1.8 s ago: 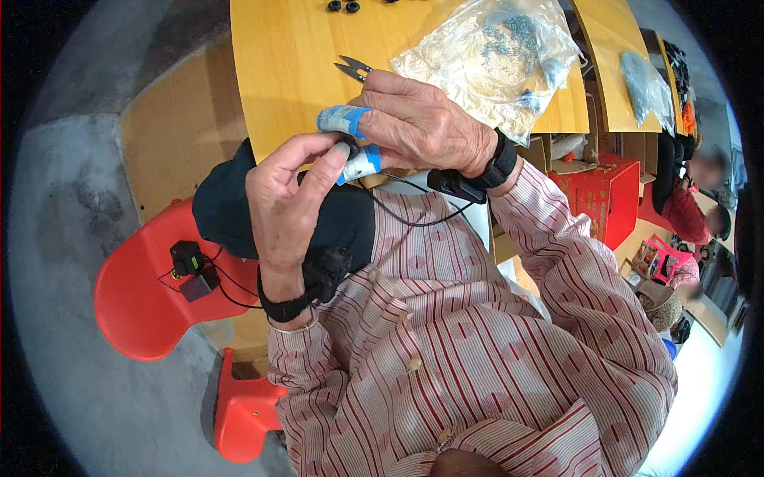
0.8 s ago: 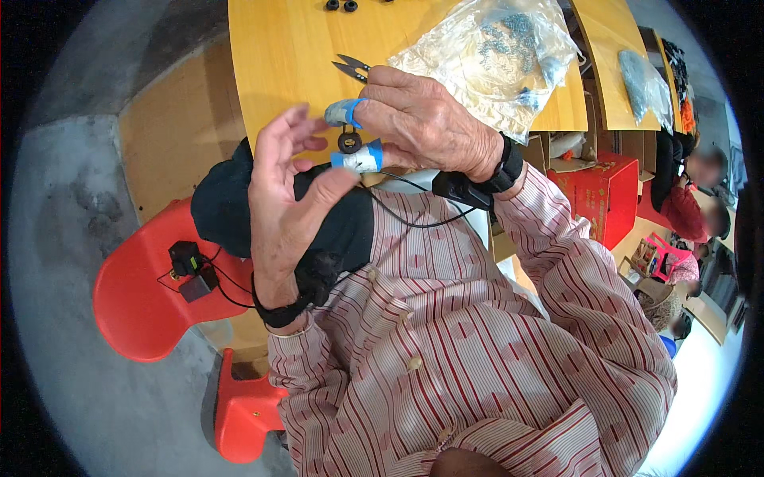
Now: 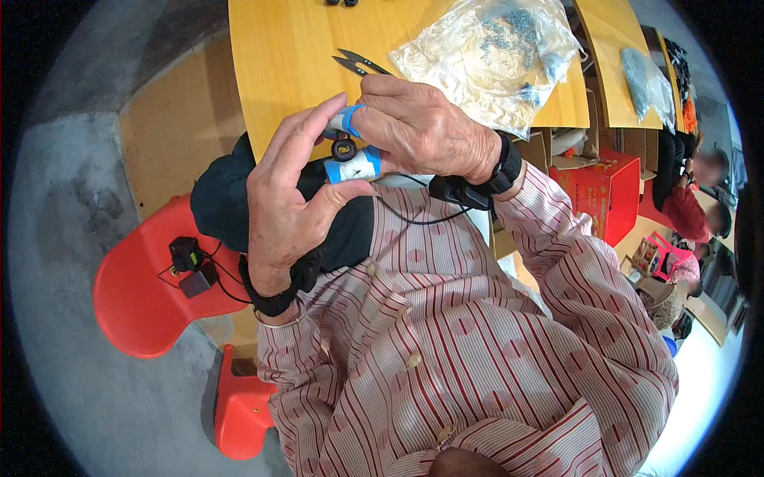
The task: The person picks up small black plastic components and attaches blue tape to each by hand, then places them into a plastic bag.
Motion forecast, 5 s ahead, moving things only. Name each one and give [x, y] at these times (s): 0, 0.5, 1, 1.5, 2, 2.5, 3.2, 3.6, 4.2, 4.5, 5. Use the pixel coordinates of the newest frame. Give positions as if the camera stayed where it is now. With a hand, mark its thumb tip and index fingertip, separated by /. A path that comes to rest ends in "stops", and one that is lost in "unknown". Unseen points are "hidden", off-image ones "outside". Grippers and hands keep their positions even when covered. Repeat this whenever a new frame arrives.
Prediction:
black plastic ring component: [344, 149] [346, 154] [347, 154] [346, 154] [364, 146] hidden hidden hidden hidden hidden hidden
left hand: [377, 186]/[341, 100] [372, 187]/[343, 108] [372, 183]/[347, 111] [368, 181]/[342, 120] [377, 183]/[354, 103] [320, 111]/[323, 94] [325, 80]/[323, 75] [337, 22]/outside [373, 15]/outside [364, 9]/outside [362, 8]/outside
right hand: [365, 163]/[369, 132] [359, 170]/[361, 131] [365, 167]/[373, 134] [358, 174]/[361, 143] [378, 157]/[385, 133] [567, 155]/[564, 145] [571, 103]/[579, 85] [434, 61]/[414, 28] [424, 64]/[421, 41] stops

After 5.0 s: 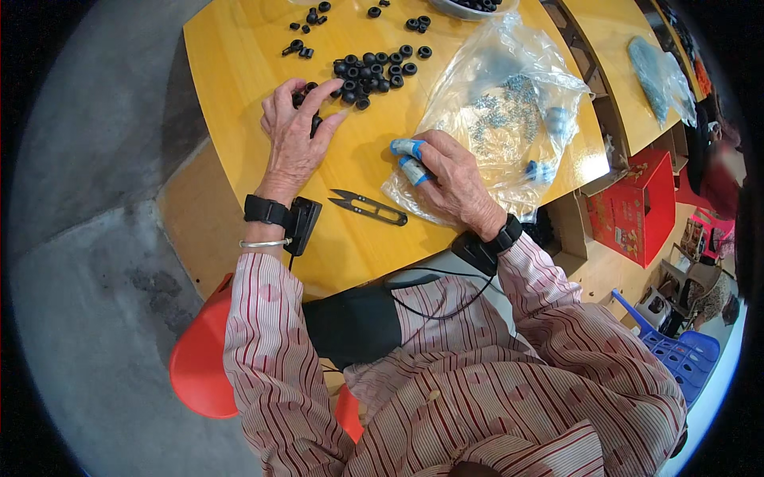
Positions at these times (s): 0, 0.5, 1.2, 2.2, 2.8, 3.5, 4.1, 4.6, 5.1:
handful of black plastic components: [309, 101] [315, 99] [318, 104] [213, 173] [265, 265] [281, 244] [323, 180] [384, 100] outside
left hand: [340, 117]/[332, 90] [346, 120]/[342, 96] [336, 111]/[329, 98] [200, 149]/[212, 149] [239, 242]/[252, 237] [253, 226]/[266, 218] [279, 208]/[294, 196] [386, 55]/[401, 67] outside
right hand: [414, 171]/[403, 151] [414, 174]/[401, 153] [413, 172]/[403, 151] [411, 169]/[401, 149] [270, 165]/[261, 137] [270, 215]/[258, 202] [356, 258]/[350, 247] [570, 123]/[576, 117] [558, 131]/[564, 127]

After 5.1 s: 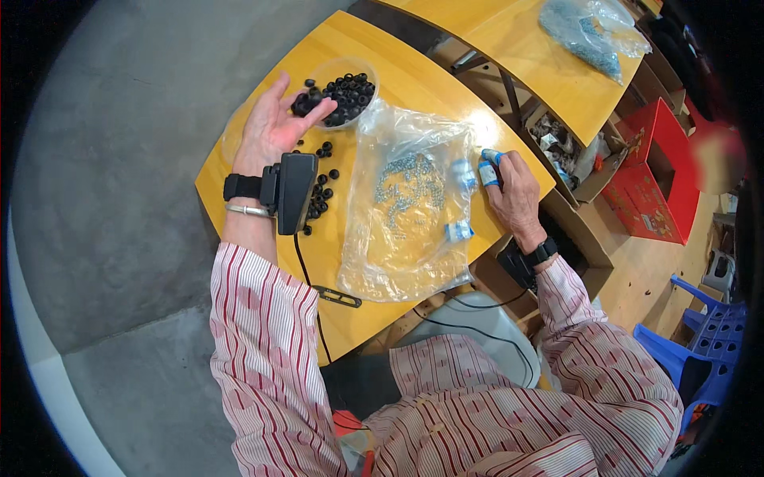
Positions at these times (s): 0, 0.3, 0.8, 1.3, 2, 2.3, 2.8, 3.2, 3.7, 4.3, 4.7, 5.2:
small bunch of black plastic rings: hidden hidden hidden [300, 233] [303, 219] [307, 231] [318, 235] [318, 235] [318, 235] [310, 228] [307, 234] [305, 220]
left hand: [289, 81]/[311, 92] [259, 120]/[282, 130] [268, 348]/[285, 341] [292, 320]/[303, 313] [308, 309]/[317, 303] [305, 306]/[315, 299] [310, 298]/[306, 282] [310, 297]/[310, 283] stops
right hand: [487, 170]/[493, 161] [484, 171]/[493, 161] [488, 158]/[495, 147] [452, 170]/[442, 150] [338, 235]/[318, 226] [345, 245]/[323, 239] [355, 224]/[331, 210] [339, 225]/[317, 208] [340, 238]/[319, 223] [312, 241]/[307, 222] [305, 246]/[306, 229] [304, 234]/[300, 220]

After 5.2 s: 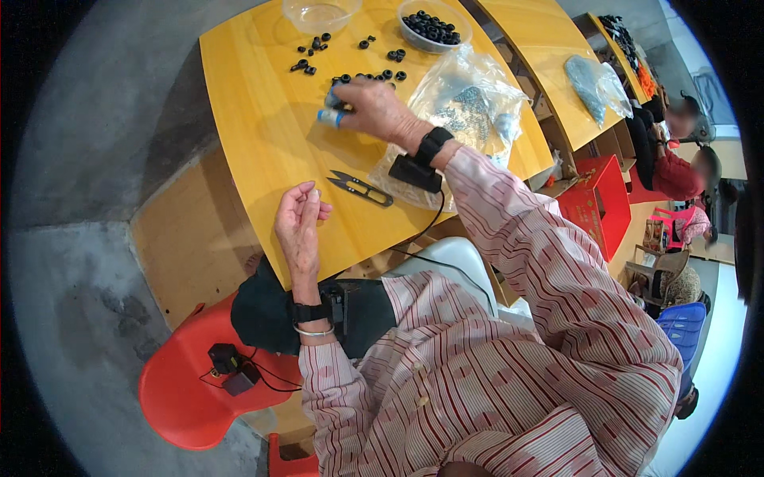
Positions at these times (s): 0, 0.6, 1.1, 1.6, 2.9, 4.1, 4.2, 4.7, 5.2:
small bunch of black plastic rings: [343, 106] [417, 21] hidden hidden hidden hidden hidden hidden hidden
small bunch of black plastic rings: [388, 78] [388, 78] [385, 85] [384, 87] [401, 54] hidden hidden hidden hidden
right hand: [334, 120]/[336, 104] [429, 14]/[432, 8] [373, 106]/[386, 69] [378, 99]/[384, 77] [379, 62]/[380, 46] [365, 57]/[362, 40] [362, 55]/[359, 39] [347, 96]/[334, 85] [335, 62]/[321, 47]

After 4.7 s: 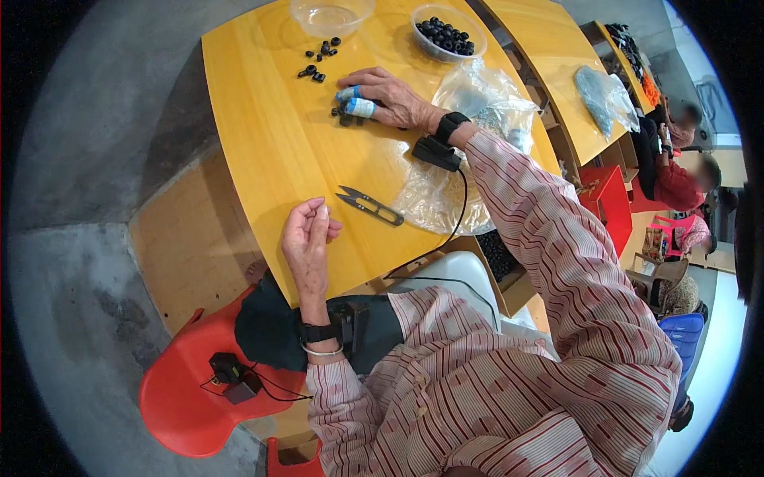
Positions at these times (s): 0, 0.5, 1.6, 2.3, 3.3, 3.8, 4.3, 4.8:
cluster of small black plastic parts: [319, 61] [316, 64] [338, 89] hidden hidden hidden hidden hidden
right hand: [356, 107]/[344, 95] [344, 71]/[330, 54] [321, 105]/[319, 101] [394, 73]/[380, 69] [420, 173]/[414, 152] [405, 279]/[414, 266] [405, 279]/[407, 268] [427, 261]/[418, 253]

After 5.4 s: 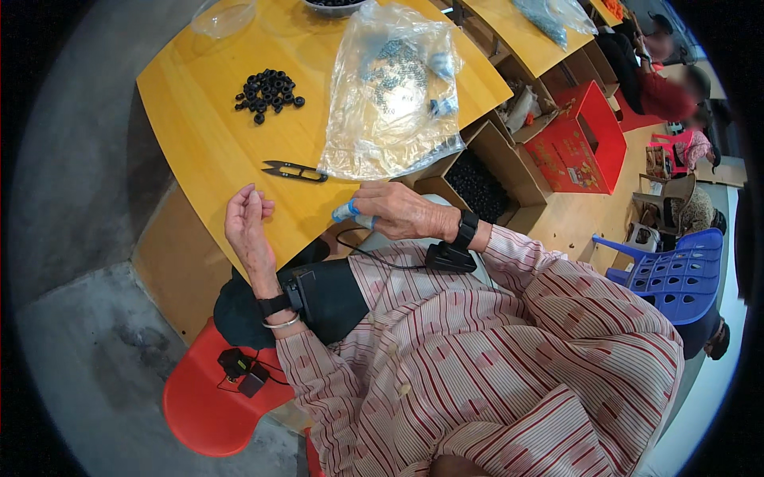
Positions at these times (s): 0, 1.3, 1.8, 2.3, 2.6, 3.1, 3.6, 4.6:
black plastic ring component: [298, 101] [299, 99] [296, 102] [273, 162] [260, 204] stops
left hand: [253, 194]/[255, 187] [254, 195]/[255, 186] [254, 194]/[255, 187] [256, 200]/[265, 193] [257, 202]/[263, 194] [249, 206]/[254, 195] [256, 207]/[257, 197] [249, 209]/[254, 199]
right hand: [373, 222]/[355, 214] [302, 109]/[306, 90] [307, 114]/[306, 98] [282, 208]/[268, 193] [288, 211]/[265, 194] [306, 206]/[282, 191] [336, 226]/[322, 214] [409, 118]/[402, 100]

